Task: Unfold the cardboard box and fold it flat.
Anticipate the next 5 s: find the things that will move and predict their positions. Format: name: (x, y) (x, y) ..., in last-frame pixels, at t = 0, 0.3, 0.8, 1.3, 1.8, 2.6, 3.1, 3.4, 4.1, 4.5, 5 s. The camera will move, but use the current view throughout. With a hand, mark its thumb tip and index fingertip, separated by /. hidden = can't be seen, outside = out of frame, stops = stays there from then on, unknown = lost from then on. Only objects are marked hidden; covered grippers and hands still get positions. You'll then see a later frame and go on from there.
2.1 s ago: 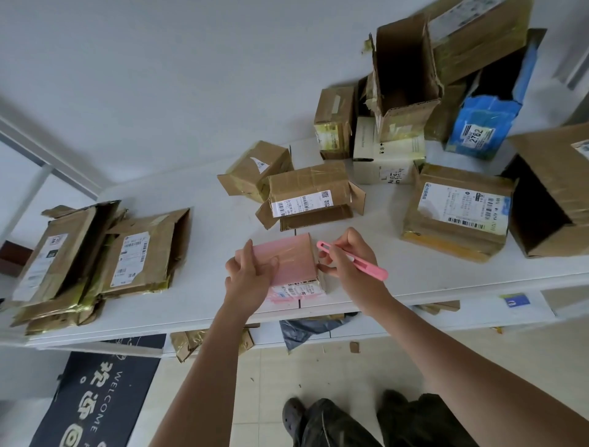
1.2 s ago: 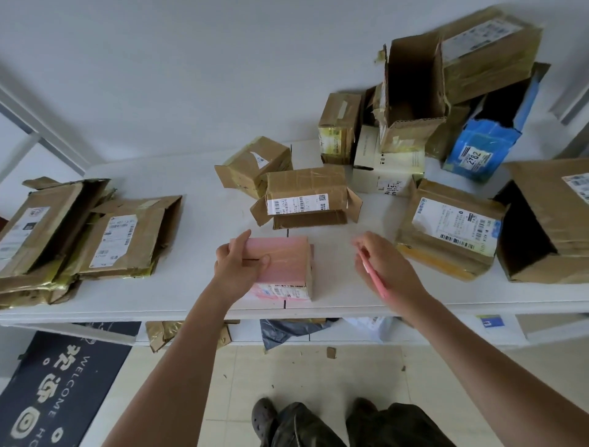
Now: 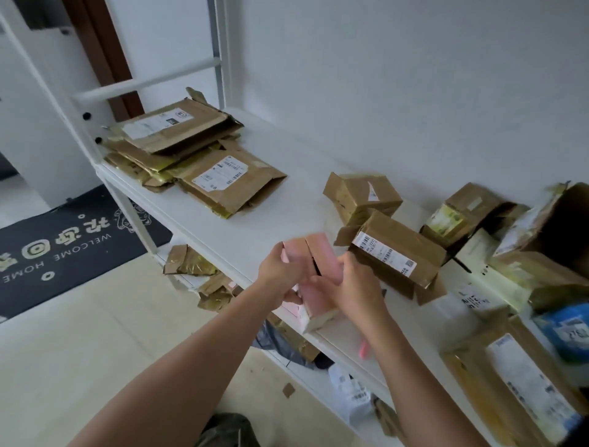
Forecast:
pink cardboard box: (311, 279) (313, 279) (322, 278) (324, 280) (326, 279) (326, 282) (322, 281) (300, 262) (290, 262) (311, 261) (278, 274)
left hand: (298, 284)/(287, 243) (304, 283)/(288, 242) (308, 283)/(293, 243) (310, 279)/(293, 241) (309, 279)/(291, 242) (330, 270)/(299, 236) (309, 269)/(307, 241) (284, 281)/(280, 235) (267, 259)/(257, 233) (279, 258)/(274, 242) (241, 280)/(255, 277)
right hand: (310, 274)/(333, 264) (313, 274)/(323, 272) (345, 257)/(338, 258) (351, 253)/(344, 251) (360, 264)/(352, 249) (329, 294)/(355, 251) (329, 291)/(352, 251) (310, 275)/(333, 228) (324, 258)/(316, 224) (320, 274)/(362, 242) (328, 311)/(309, 260)

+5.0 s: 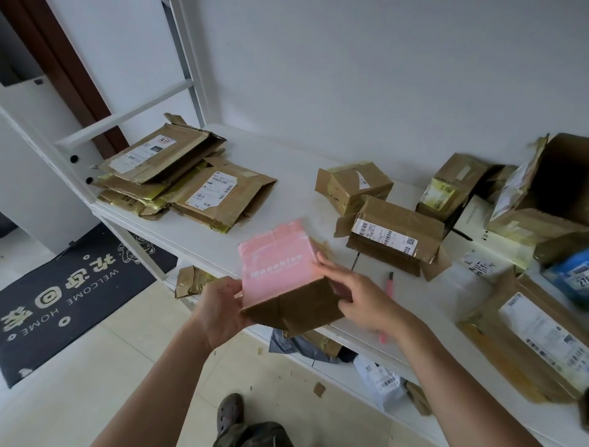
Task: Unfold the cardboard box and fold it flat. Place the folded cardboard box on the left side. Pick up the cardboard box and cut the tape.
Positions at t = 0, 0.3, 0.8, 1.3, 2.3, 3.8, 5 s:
pink cardboard box: (283, 277) (278, 288) (301, 272) (293, 262) (254, 275) (212, 196) (213, 180)
small brown box with torn label: (355, 186) (355, 186) (355, 186) (355, 186) (355, 186) (355, 186) (310, 155)
left hand: (249, 289)/(262, 284) (257, 299)/(259, 296) (246, 288)/(257, 284) (253, 278)/(259, 275) (238, 294)/(241, 285) (203, 210)/(209, 182) (287, 161)/(280, 147)
right hand: (338, 303)/(310, 258) (331, 328)/(302, 286) (350, 246)/(347, 241) (358, 250)/(350, 239) (277, 277)/(285, 247) (236, 195)/(257, 181) (328, 154)/(333, 131)

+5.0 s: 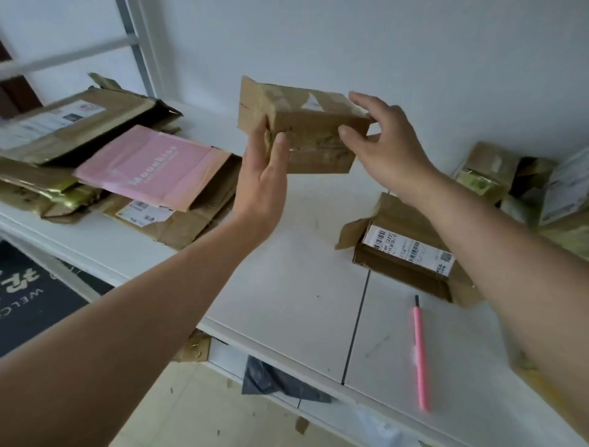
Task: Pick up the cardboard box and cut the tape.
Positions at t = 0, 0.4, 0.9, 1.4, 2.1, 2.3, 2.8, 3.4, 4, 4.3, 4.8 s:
pink utility knife: (420, 355) (420, 355) (420, 355) (420, 355) (421, 364) (476, 318) (420, 294) (404, 308) (499, 394) (566, 414) outside
small brown box with torn label: (308, 129) (312, 280) (360, 302) (378, 314) (351, 335) (357, 335) (360, 332) (356, 333) (357, 329) (359, 324) (387, 322)
left hand: (280, 128)/(266, 110) (281, 267)/(264, 228) (356, 281)/(338, 244) (385, 298)/(354, 257) (345, 325)/(324, 284) (353, 319)/(327, 278) (349, 309)/(329, 276) (343, 309)/(328, 279) (342, 303)/(331, 283) (343, 302)/(329, 284) (385, 308)/(392, 271)
right hand: (341, 123)/(346, 91) (351, 277)/(349, 268) (425, 336)/(413, 305) (455, 327)/(438, 303) (427, 340)/(421, 332) (450, 294)/(460, 301) (379, 284)/(383, 283) (370, 294)/(374, 294) (442, 381)/(458, 390) (498, 411)/(522, 428) (573, 365)/(565, 375)

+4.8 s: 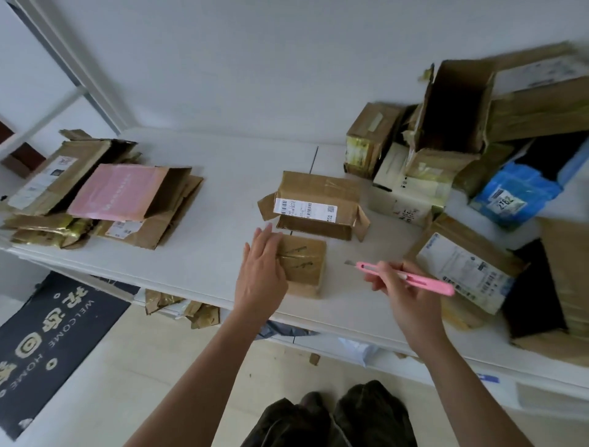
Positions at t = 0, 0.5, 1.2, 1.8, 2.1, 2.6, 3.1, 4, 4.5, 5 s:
pink utility knife: (404, 277) (371, 275) (367, 313) (371, 312) (393, 304) (371, 303) (363, 275) (367, 271) (368, 273) (359, 289)
small brown box with torn label: (296, 265) (294, 264) (295, 264) (295, 264) (282, 275) (301, 273) (298, 260) (299, 260) (300, 260) (277, 258)
left hand: (274, 256)/(279, 231) (295, 270)/(287, 229) (295, 273)/(288, 230) (297, 274)/(288, 230) (303, 250)/(252, 221) (282, 246)/(254, 255) (302, 264)/(282, 224) (305, 271)/(284, 225) (305, 269)/(285, 225) (294, 253)/(249, 244)
right hand: (378, 264)/(375, 271) (347, 258)/(346, 263) (341, 291)/(340, 296) (340, 293)/(341, 299) (363, 279)/(363, 284) (350, 276)/(351, 279) (345, 256)/(346, 261) (347, 257)/(346, 262) (349, 260)/(348, 265) (362, 270)/(358, 262)

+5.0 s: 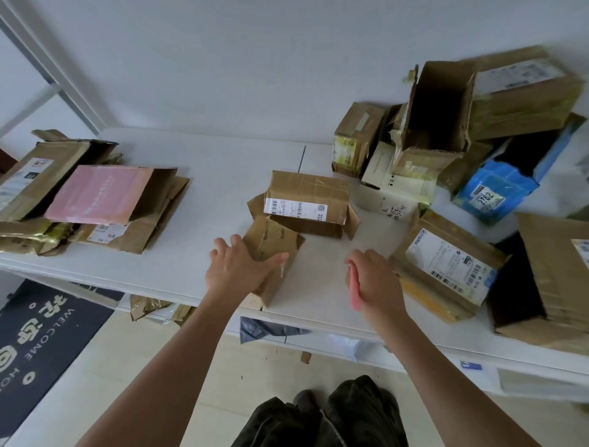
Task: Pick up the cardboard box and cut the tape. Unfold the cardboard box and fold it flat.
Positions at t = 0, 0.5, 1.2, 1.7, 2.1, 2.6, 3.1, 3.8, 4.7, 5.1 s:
pink utility knife: (354, 286) (332, 282) stops
small brown box with torn label: (270, 258) (236, 271) (236, 270) (243, 269) (247, 266) (256, 250) (244, 247) (230, 265) (227, 250) (232, 261)
left hand: (287, 253)/(240, 246) (228, 263)/(221, 281) (217, 270)/(217, 280) (222, 267)/(220, 282) (246, 264)/(225, 280) (216, 270)/(220, 277) (192, 249)/(188, 257) (178, 322)/(178, 281) (173, 291)/(183, 266) (179, 266)/(191, 278)
right hand: (353, 268)/(349, 260) (264, 253)/(269, 227) (243, 247)/(246, 242) (258, 260)/(262, 240) (256, 262)/(268, 239) (273, 241)/(283, 211) (274, 221)/(276, 229) (267, 253)/(256, 248) (270, 200)/(254, 219) (266, 224)/(257, 233)

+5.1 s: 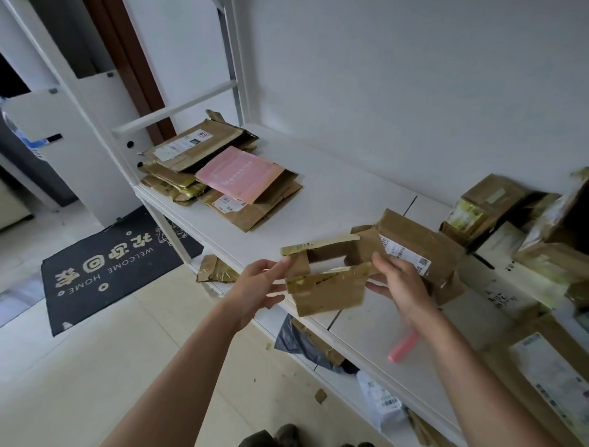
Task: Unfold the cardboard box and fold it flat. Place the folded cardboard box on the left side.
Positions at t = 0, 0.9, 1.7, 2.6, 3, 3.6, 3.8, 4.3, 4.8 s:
small brown box with torn label: (329, 274) (299, 261) (290, 286) (243, 185) (244, 195) (245, 193) (243, 190) (239, 171) (239, 171)
brown box with long barcode label: (416, 251) (416, 251) (416, 251) (416, 251) (416, 251) (416, 251) (416, 251) (416, 251) (372, 269)
left hand: (289, 258)/(288, 272) (252, 289)/(266, 276) (260, 299)/(263, 301) (236, 197)/(237, 199) (243, 203)/(225, 188) (242, 199)/(233, 187) (243, 199)/(238, 184) (295, 214)/(294, 201) (343, 239)/(335, 231)
right hand: (372, 255)/(360, 259) (351, 278)/(336, 269) (296, 297)/(308, 268) (260, 183)/(261, 170) (262, 193)/(258, 180) (255, 183)/(250, 174) (255, 190)/(253, 177) (354, 232)/(360, 205) (380, 260)/(391, 234)

